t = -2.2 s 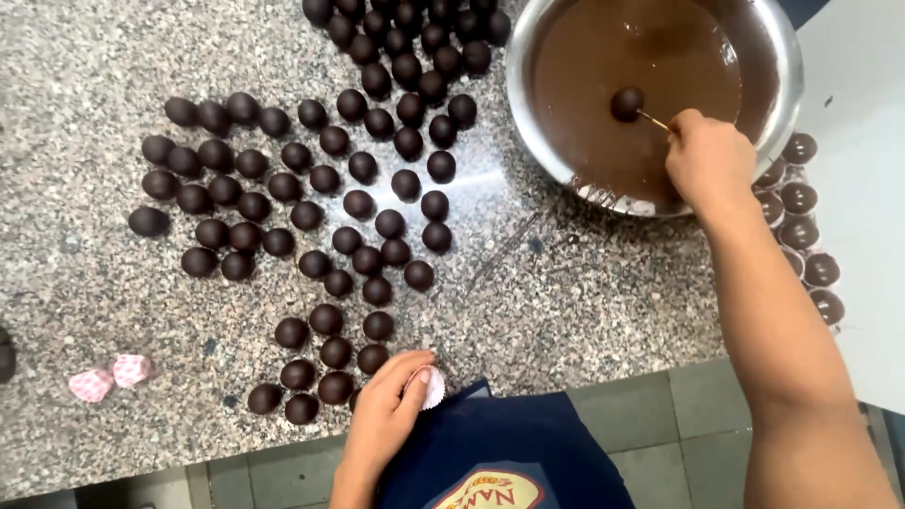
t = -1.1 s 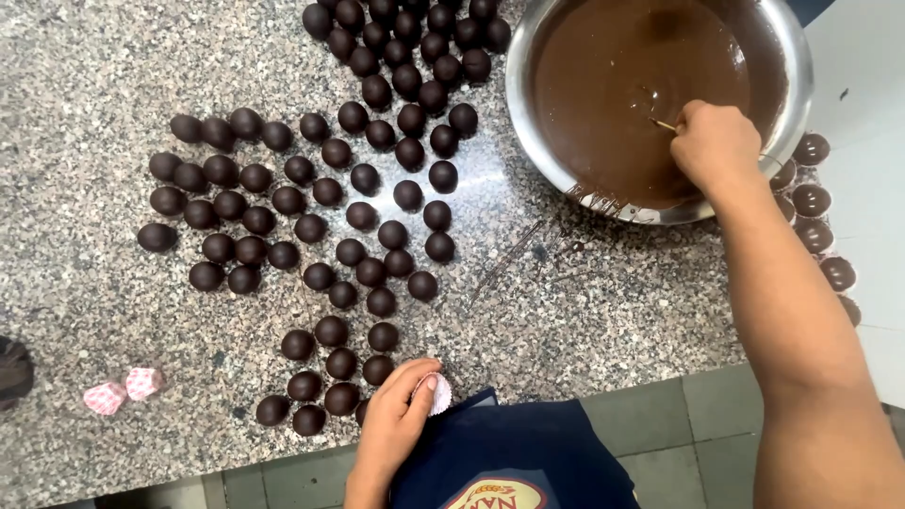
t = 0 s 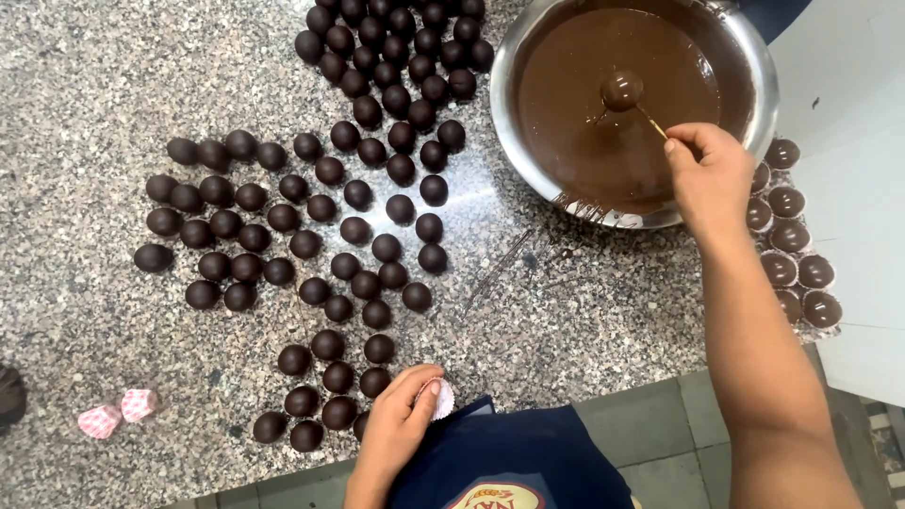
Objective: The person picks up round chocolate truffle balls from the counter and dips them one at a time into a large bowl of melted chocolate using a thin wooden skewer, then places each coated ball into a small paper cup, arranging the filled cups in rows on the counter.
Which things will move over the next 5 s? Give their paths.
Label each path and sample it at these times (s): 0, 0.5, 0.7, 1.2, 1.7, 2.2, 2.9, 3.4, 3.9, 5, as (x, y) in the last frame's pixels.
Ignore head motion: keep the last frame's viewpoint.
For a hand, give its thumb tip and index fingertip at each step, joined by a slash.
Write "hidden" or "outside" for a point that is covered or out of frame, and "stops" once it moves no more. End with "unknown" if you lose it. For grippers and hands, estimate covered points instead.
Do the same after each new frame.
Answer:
thin wooden skewer: (653, 123) (663, 122) (668, 116) (646, 144) (643, 163) (645, 164) (641, 174) (634, 179) (634, 179) (604, 195)
round chocolate truffle: (621, 91) (629, 85) (635, 78) (611, 118) (607, 137) (611, 135) (608, 144) (601, 152) (600, 149) (569, 171)
pink checked paper cup: (440, 397) (443, 397) (444, 396) (445, 395) (448, 394) (443, 391) (442, 386) (442, 385) (441, 384) (430, 347)
left hand: (435, 386)/(439, 373) (438, 386)/(441, 375) (438, 386)/(442, 374) (440, 385)/(443, 373) (441, 384)/(445, 370) (436, 380)/(444, 363) (435, 376)/(443, 359) (435, 375)/(443, 358) (434, 374)/(443, 358) (426, 340)/(435, 318)
right hand: (671, 143)/(673, 132) (684, 145)/(686, 131) (692, 143)/(692, 130) (670, 162)/(669, 156) (665, 176)/(665, 170) (662, 184)/(663, 179) (659, 193)/(661, 185) (656, 198)/(656, 190) (654, 199)/(655, 193) (626, 215)/(627, 206)

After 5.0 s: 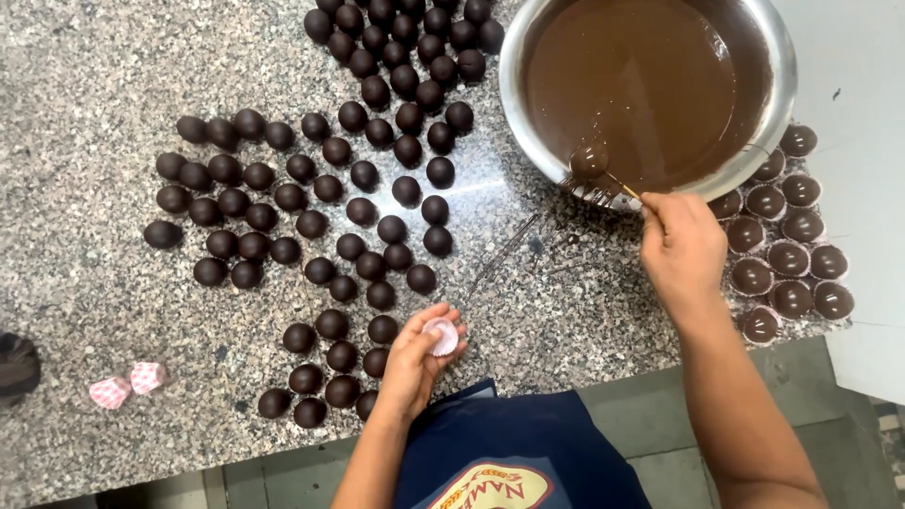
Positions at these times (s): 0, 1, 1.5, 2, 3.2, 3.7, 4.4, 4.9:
thin wooden skewer: (624, 187) (477, 311) (429, 361) (333, 459) outside outside outside outside
round chocolate truffle: (588, 161) (447, 293) (405, 339) (319, 425) outside outside outside outside
pink checked paper cup: (440, 336) (449, 298) (414, 335) (333, 414) outside outside outside outside
left hand: (436, 329)/(446, 307) (408, 277)/(447, 270) (364, 327)/(405, 311) (261, 434)/(309, 403) outside outside outside outside
right hand: (646, 207)/(648, 198) (502, 322)/(496, 313) (454, 371)/(447, 364) (358, 472)/(353, 464) outside outside outside outside

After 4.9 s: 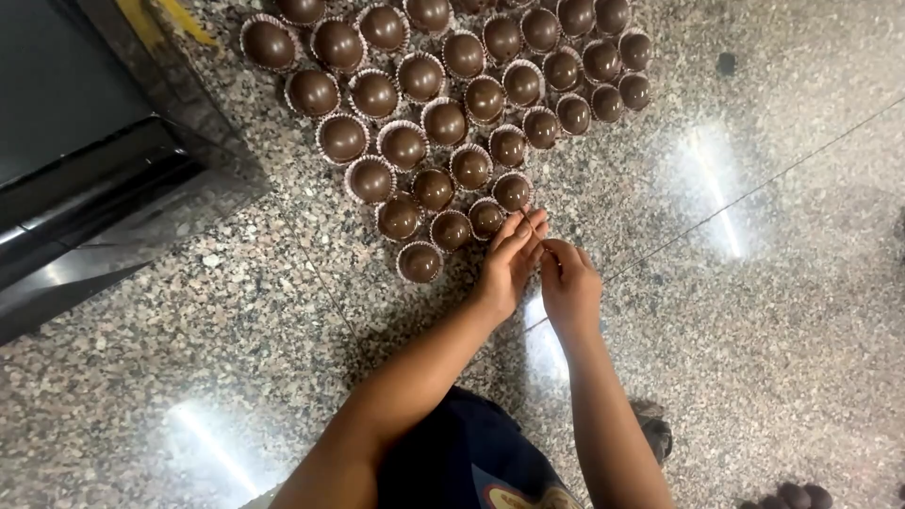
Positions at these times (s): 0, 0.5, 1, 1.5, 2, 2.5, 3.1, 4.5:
thin wooden skewer: (533, 229) (537, 232) (536, 236) (536, 239) (537, 249) (571, 318) (580, 439) outside
round chocolate truffle: (512, 191) (512, 193) (514, 196) (509, 197) (507, 200) (488, 198) (488, 198) hidden
pink checked paper cup: (512, 192) (512, 194) (514, 198) (509, 199) (507, 202) (487, 200) (487, 200) hidden
stack of pink checked paper cups: (521, 371) (521, 371) (521, 371) (521, 371) (521, 371) (521, 371) (521, 371) (596, 362)
left hand: (522, 228)/(528, 205) (523, 227)/(529, 204) (520, 229)/(529, 209) (514, 231)/(519, 212) (508, 233)/(517, 216) (495, 245)/(502, 223) (562, 330)/(573, 313) (621, 373)/(618, 369)
right hand: (548, 253)/(548, 243) (552, 251)/(556, 253) (549, 260)/(553, 260) (550, 262)/(556, 268) (549, 273)/(556, 277) (585, 355)/(588, 350) (575, 476)/(576, 473) outside

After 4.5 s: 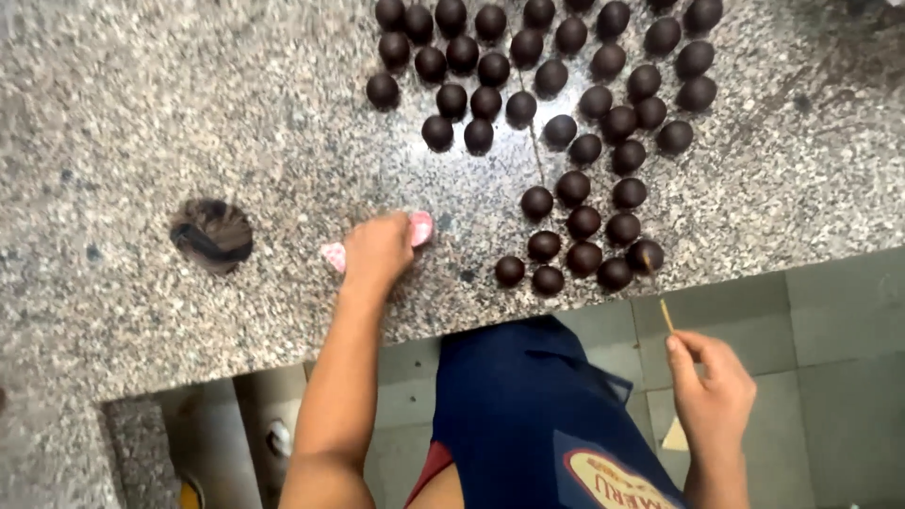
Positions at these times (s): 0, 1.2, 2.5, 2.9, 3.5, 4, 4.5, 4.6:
thin wooden skewer: (660, 300) (624, 257) (625, 251) (626, 253) (638, 255) (677, 294) stops
pink checked paper cup: hidden hidden hidden (413, 244) (395, 239) (597, 297) (626, 305) (629, 308)
stack of pink checked paper cups: (417, 228) (390, 259) (415, 246) (414, 247) (387, 258) stops
left hand: (405, 231)/(401, 232) (380, 255)/(365, 233) (411, 243)/(396, 244) (402, 244)/(396, 246) (385, 248)/(380, 245) (601, 288)/(614, 282) (625, 304)/(633, 293) (627, 306)/(635, 295)
right hand: (672, 342)/(680, 335) (651, 298)/(656, 290) (650, 290)/(656, 282) (653, 292)/(658, 284) (663, 292)/(667, 285) (704, 324)/(698, 308) stops

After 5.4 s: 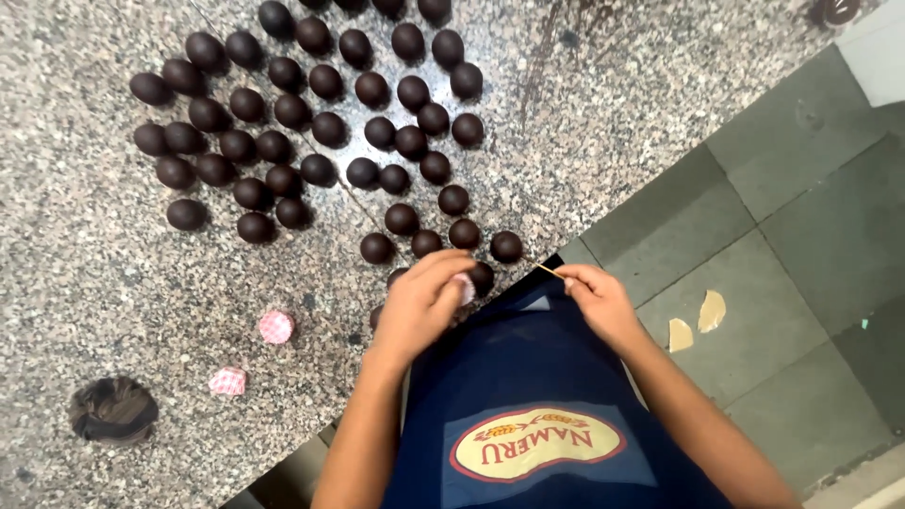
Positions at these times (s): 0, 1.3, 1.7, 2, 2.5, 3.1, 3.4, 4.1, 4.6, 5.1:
thin wooden skewer: (546, 269) outside outside outside outside outside outside outside outside outside
round chocolate truffle: (506, 247) outside outside outside outside outside outside outside outside outside
pink checked paper cup: (462, 288) (489, 160) (488, 161) (488, 159) (492, 158) (503, 159) (508, 154) stops
left hand: (461, 281)/(473, 263) (482, 153)/(480, 136) (479, 155)/(477, 139) (480, 151)/(480, 136) (484, 151)/(483, 135) (493, 149)/(492, 136) (499, 144)/(499, 132) stops
right hand: (570, 282)/(558, 275) outside outside outside outside outside outside outside outside outside

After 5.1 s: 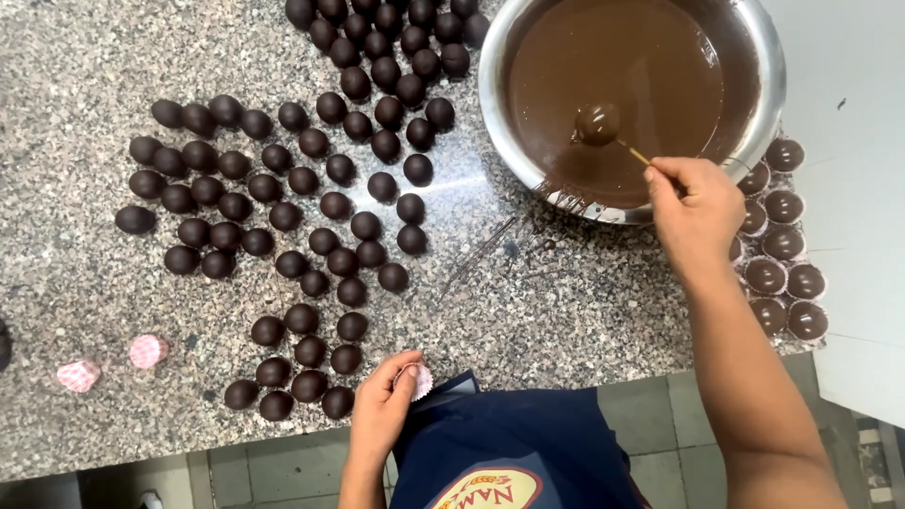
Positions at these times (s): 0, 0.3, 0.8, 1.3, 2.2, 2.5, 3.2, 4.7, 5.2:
thin wooden skewer: (635, 153) (618, 168) (615, 175) (614, 181) (610, 189) (607, 190) (563, 234) (380, 421) outside
round chocolate truffle: (597, 123) (580, 144) (579, 151) (577, 157) (572, 163) (569, 164) (522, 211) (339, 409) outside
pink checked paper cup: (417, 380) (419, 383) (418, 385) (420, 387) (409, 379) (407, 375) (429, 330) (349, 403) outside
left hand: (411, 371)/(417, 356) (413, 373)/(417, 359) (412, 375)/(416, 359) (415, 379)/(421, 360) (408, 368)/(411, 355) (405, 364)/(410, 352) (413, 322)/(427, 302) (294, 400)/(341, 371) outside
right hand: (651, 171)/(658, 163) (637, 182)/(641, 177) (633, 190)/(638, 186) (631, 197)/(636, 193) (627, 205)/(633, 201) (624, 209)/(629, 209) (581, 248)/(585, 240) (399, 427)/(398, 419) outside

